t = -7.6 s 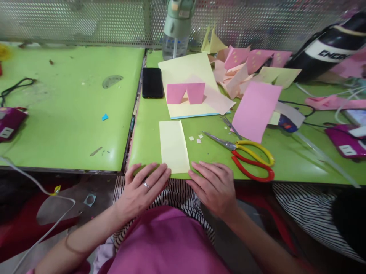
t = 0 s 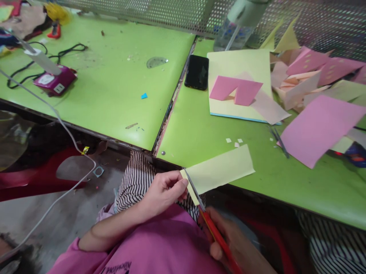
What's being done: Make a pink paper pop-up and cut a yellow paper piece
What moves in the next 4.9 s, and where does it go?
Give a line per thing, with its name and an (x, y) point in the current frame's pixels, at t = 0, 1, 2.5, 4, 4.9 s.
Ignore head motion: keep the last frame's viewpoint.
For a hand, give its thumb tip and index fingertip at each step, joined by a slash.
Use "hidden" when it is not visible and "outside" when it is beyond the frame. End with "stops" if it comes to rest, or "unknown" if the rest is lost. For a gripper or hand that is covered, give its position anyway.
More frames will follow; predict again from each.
pale yellow paper rectangle: (218, 171) (222, 155) stops
red and yellow handled scissors: (206, 217) hidden (276, 156) (276, 156) (288, 202)
narrow yellow paper strip: (190, 188) (213, 163) (216, 154) (225, 172) (219, 128)
left hand: (189, 177)/(184, 193) (216, 154)/(208, 170) (204, 141)/(204, 149) (238, 164)/(220, 166) (227, 133)/(217, 140)

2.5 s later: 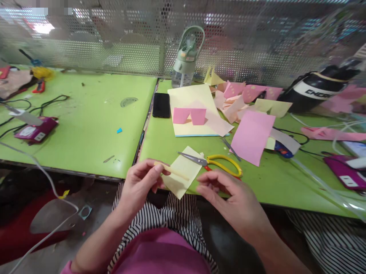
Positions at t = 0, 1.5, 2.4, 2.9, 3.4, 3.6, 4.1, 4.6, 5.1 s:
red and yellow handled scissors: (211, 164) (211, 164) (229, 198) (207, 206) (206, 205) (205, 205) (207, 206) (206, 205) (203, 205)
narrow yellow paper strip: (172, 170) (183, 184) (169, 150) stops
left hand: (160, 163)/(164, 168) (187, 176)/(181, 179) (173, 154)/(171, 159) stops
right hand: (195, 184)/(197, 184) (198, 185)/(190, 176) (216, 203)/(214, 200) (205, 204)/(204, 211) unknown

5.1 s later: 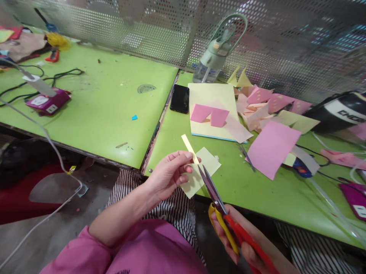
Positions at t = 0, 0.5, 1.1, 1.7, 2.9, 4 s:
right hand: (216, 207)/(218, 220) (214, 201)/(216, 219) (211, 203)/(211, 218) (210, 205)/(210, 219) (211, 204)/(210, 220) (212, 227)/(214, 232)

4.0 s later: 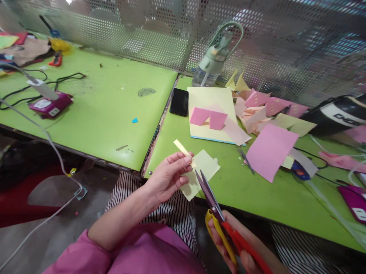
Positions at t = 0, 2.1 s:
narrow yellow paper strip: (185, 153) (186, 162)
left hand: (194, 156)/(190, 156) (195, 166)/(195, 164)
right hand: (212, 229)/(213, 235) (211, 211)/(203, 221)

